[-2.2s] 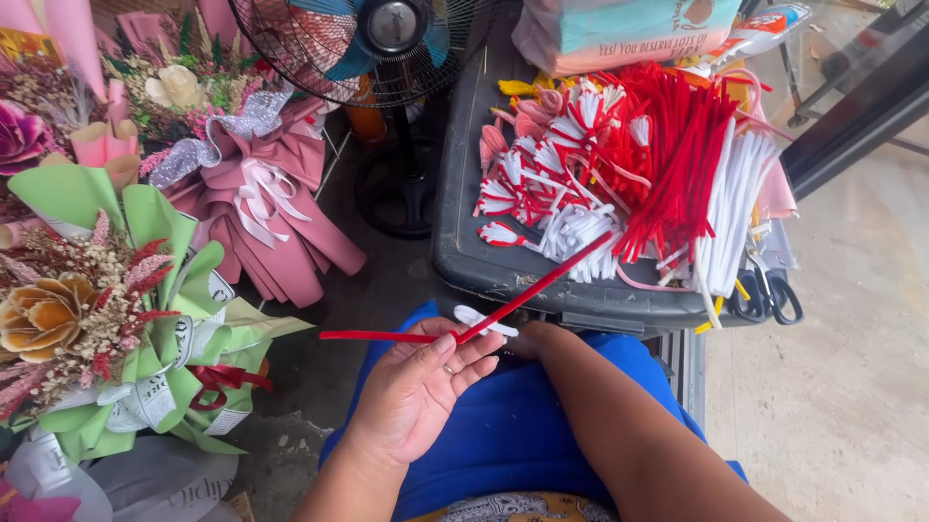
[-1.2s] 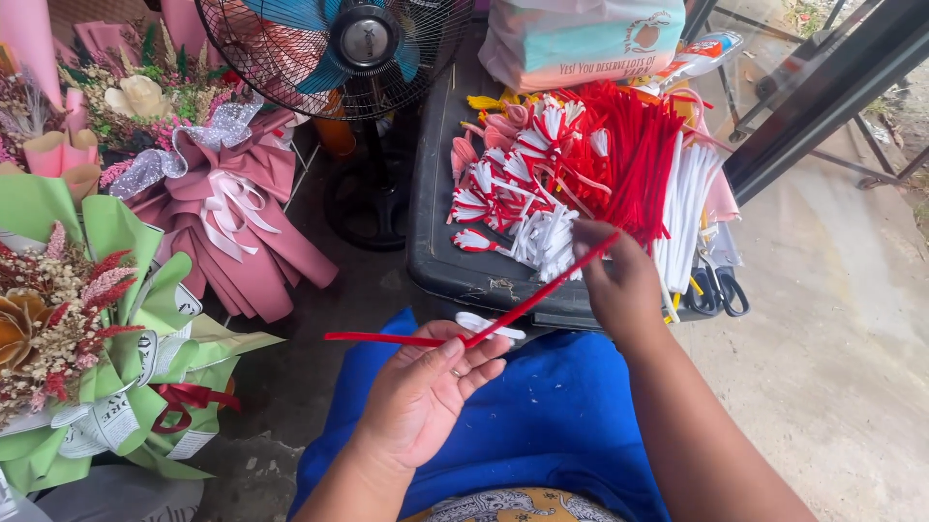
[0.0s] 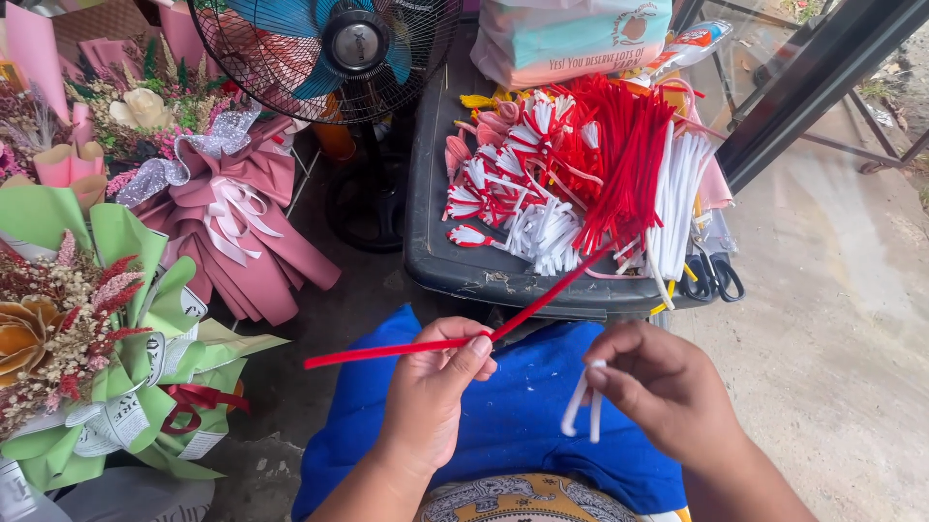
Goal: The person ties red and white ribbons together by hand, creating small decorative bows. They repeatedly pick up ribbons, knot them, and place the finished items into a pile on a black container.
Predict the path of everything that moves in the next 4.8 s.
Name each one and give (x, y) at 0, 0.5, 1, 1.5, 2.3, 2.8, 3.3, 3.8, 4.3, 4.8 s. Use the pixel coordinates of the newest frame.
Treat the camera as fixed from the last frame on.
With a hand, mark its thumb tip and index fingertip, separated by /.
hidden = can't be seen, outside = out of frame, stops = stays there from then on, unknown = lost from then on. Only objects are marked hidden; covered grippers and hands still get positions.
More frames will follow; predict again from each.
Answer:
long red pipe cleaner: (491, 338) (531, 368) (521, 366) (528, 363) (533, 363) (525, 359) (536, 375) (541, 387) (530, 374) (543, 379)
short folded white pipe cleaner: (588, 394) (576, 353) (520, 387) (513, 406) (516, 391) (518, 382) (529, 361) (534, 351) (530, 372) (547, 413)
left hand: (486, 343)/(486, 335) (525, 374)/(520, 366) (516, 369)/(514, 366) (522, 369)/(522, 361) (524, 362)/(526, 359) (519, 357)/(522, 356) (527, 376)/(529, 369) (527, 385)/(534, 381) (523, 370)/(529, 365) (536, 378)/(537, 376)
right hand: (594, 372)/(592, 366) (605, 347)/(634, 343) (534, 379)/(539, 373) (541, 369)/(539, 365) (539, 373)/(548, 369) (542, 379)/(546, 357) (543, 388)/(550, 381) (548, 390)/(547, 383) (539, 377)/(536, 367) (565, 377)/(554, 380)

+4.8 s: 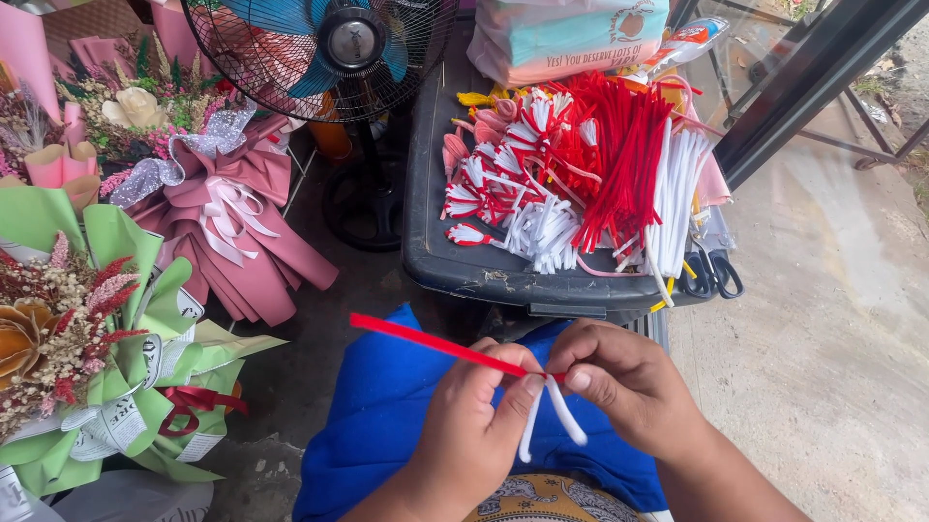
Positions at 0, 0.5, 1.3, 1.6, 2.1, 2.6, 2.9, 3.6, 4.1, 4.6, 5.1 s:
long red pipe cleaner: (544, 377) (545, 380) (555, 344) (647, 294) (675, 296) (664, 296) (608, 308) (561, 336) (580, 334) (585, 335) (579, 344)
short folded white pipe cleaner: (549, 410) (540, 427) (549, 369) (614, 329) (646, 330) (637, 326) (594, 332) (552, 367) hidden hidden hidden
short folded white pipe cleaner: hidden hidden hidden hidden hidden (532, 242) (541, 314) (548, 331) (577, 325) (577, 353) (574, 365)
left hand: (537, 376)/(538, 374) (541, 380)/(538, 372) (549, 384)/(556, 396) (535, 289)/(534, 291) (525, 244)/(536, 231) (508, 252)/(515, 249) (525, 322)/(524, 316) (549, 341)/(546, 319) (572, 349)/(564, 339) (570, 368)/(579, 345) (575, 359)/(571, 362)
right hand: (566, 375)/(555, 377) (550, 387)/(553, 389) (558, 348)/(557, 354) (651, 302)/(646, 301) (682, 303)/(676, 302) (667, 300)/(663, 307) (614, 311)/(619, 318) (563, 345)/(567, 349) (586, 343)/(582, 344) (591, 343)/(597, 336) (584, 347)/(587, 344)

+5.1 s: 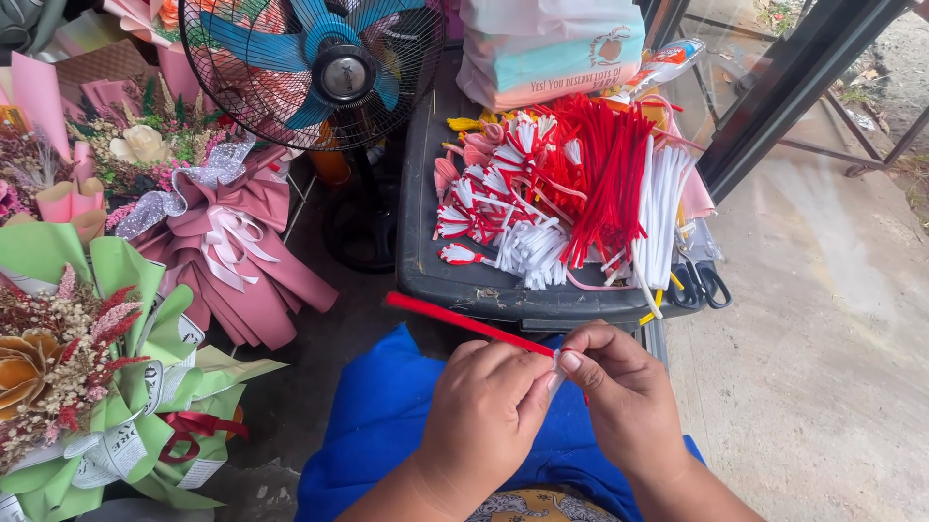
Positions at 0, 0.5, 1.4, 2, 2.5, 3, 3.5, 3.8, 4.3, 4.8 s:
long red pipe cleaner: (559, 355) (557, 350) (556, 366) (553, 375) (545, 369) (543, 373) (543, 376) (544, 378) (548, 389) (559, 356)
short folded white pipe cleaner: hidden (554, 380) (550, 423) (550, 427) (546, 423) (543, 418) (541, 439) (533, 411) (559, 449) (551, 399)
short folded white pipe cleaner: (555, 376) (549, 380) (533, 411) (534, 421) (529, 332) (551, 347) (553, 360) (546, 412) (540, 446) (539, 383)
left hand: (553, 369)/(550, 372) (538, 378)/(549, 356) (546, 380)/(546, 369) (541, 375)/(545, 372) (547, 373)/(533, 367) (540, 374)/(530, 370) (534, 378)/(541, 363) (542, 376)/(537, 380) (542, 394)/(542, 350) (553, 381)/(562, 401)
right hand: (565, 357)/(568, 355) (560, 354)/(562, 356) (563, 366)/(566, 381) (556, 377)/(562, 388) (558, 369)/(558, 369) (552, 373)/(555, 385) (553, 380)/(545, 386) (552, 382)/(555, 386) (554, 388)/(557, 402) (590, 344)/(561, 338)

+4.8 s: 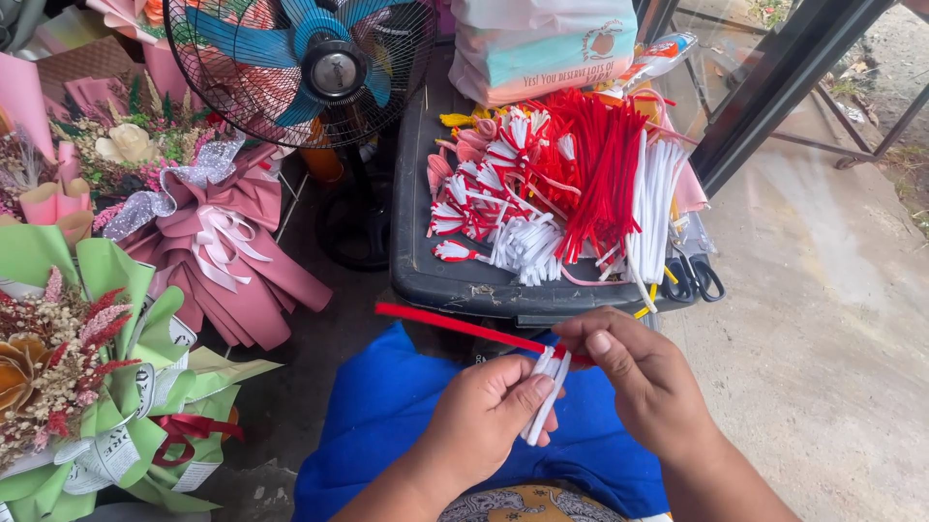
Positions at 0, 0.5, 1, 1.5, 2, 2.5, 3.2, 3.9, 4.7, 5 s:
long red pipe cleaner: (556, 354) (555, 349) (540, 342) (536, 351) (533, 351) (534, 353) (543, 355) (533, 333) (540, 338) (553, 342)
short folded white pipe cleaner: (549, 397) (550, 396) (540, 359) (541, 366) (539, 361) (543, 362) (540, 364) (537, 365) (548, 347) (561, 345)
short folded white pipe cleaner: (537, 381) (543, 382) (524, 350) (520, 356) (514, 362) (517, 363) (533, 362) (520, 345) (533, 351) (541, 350)
left hand: (550, 379)/(559, 399) (555, 388)/(568, 405) (531, 357)/(547, 364) (532, 360)/(546, 357) (535, 361)/(539, 358) (541, 360)/(547, 360) (553, 366)/(552, 368) (537, 342)/(537, 335) (525, 345)/(536, 337) (534, 349)/(541, 334)
right hand: (587, 341)/(558, 336) (555, 355)/(561, 361) (560, 358)/(558, 340) (559, 361)/(559, 358) (556, 364)/(564, 362) (566, 367)/(566, 365) (568, 373)/(561, 370) (584, 364)/(583, 341) (540, 358)/(526, 380) (550, 351)/(540, 383)

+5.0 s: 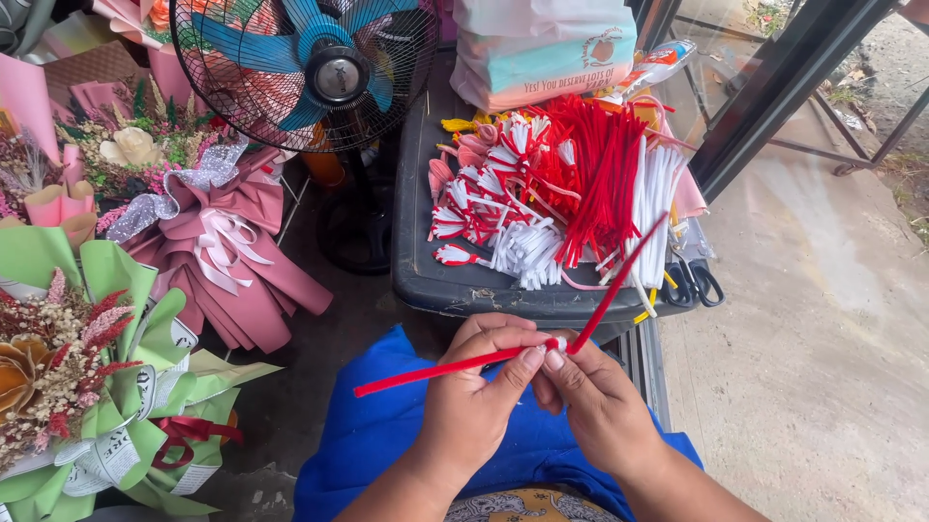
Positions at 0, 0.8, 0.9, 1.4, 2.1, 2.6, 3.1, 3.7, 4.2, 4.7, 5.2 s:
long red pipe cleaner: (553, 344) (575, 338) (575, 341) (579, 347) (592, 338) (575, 349) (557, 344) (509, 321) (534, 352) (551, 386) (562, 408)
short folded white pipe cleaner: (560, 347) (585, 341) (585, 344) (588, 350) (602, 341) (585, 353) (565, 352) (515, 350) hidden hidden hidden
short folded white pipe cleaner: (540, 351) (565, 346) (563, 347) (569, 351) (580, 343) (564, 354) (550, 354) (499, 333) hidden hidden hidden
left hand: (534, 350)/(540, 335) (521, 347)/(544, 353) (516, 349)/(545, 355) (557, 350)/(556, 362) (556, 331)/(567, 320) (555, 359)/(561, 333) (545, 350)/(556, 337) (514, 334)/(533, 339) (529, 355)/(543, 368) (544, 376)/(518, 412) (557, 399)/(551, 430)
right hand: (550, 352)/(540, 384) (575, 350)/(547, 364) (572, 351)/(546, 366) (574, 358)/(566, 385) (590, 349)/(559, 361) (569, 363)/(557, 386) (555, 368)/(543, 399) (541, 378)/(538, 391) (570, 360)/(553, 336) (548, 368)/(536, 355) (563, 397)/(554, 376)

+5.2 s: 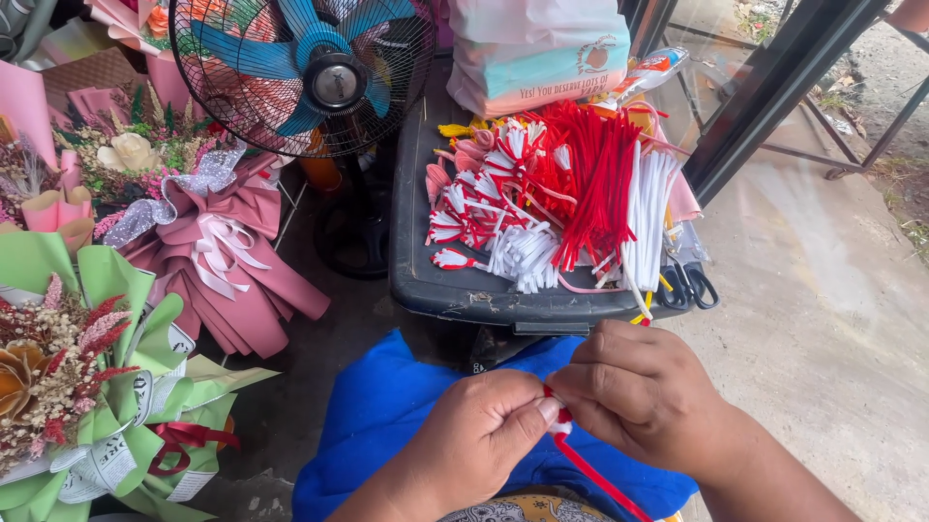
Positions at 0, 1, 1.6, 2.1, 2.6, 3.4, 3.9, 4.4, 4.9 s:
long red pipe cleaner: (560, 412) (517, 350) (427, 309) (419, 307) (456, 301) (486, 327) (486, 329) (489, 333) (495, 341)
short folded white pipe cleaner: hidden hidden (439, 350) (436, 349) (476, 344) (494, 369) (492, 371) (495, 375) (505, 341)
short folded white pipe cleaner: hidden (507, 357) (428, 351) (425, 351) (467, 347) (483, 369) (481, 372) (484, 375) (479, 357)
short folded white pipe cleaner: hidden hidden hidden hidden (506, 304) (526, 326) (540, 341) (537, 337) (575, 339)
left hand: (555, 403)/(549, 433) (523, 360)/(534, 375) (434, 319)/(447, 314) (425, 316)/(443, 310) (460, 311)/(474, 310) (491, 336)/(509, 318) (491, 337)/(513, 320) (494, 344)/(512, 324) (503, 347)/(508, 344)
right hand: (560, 401)/(552, 380) (545, 362)/(534, 353) (556, 276)/(551, 255) (545, 278)/(544, 265) (535, 347)/(519, 343) (534, 325)/(537, 317) (544, 331)/(541, 325) (541, 337)/(541, 328) (596, 331)/(611, 311)

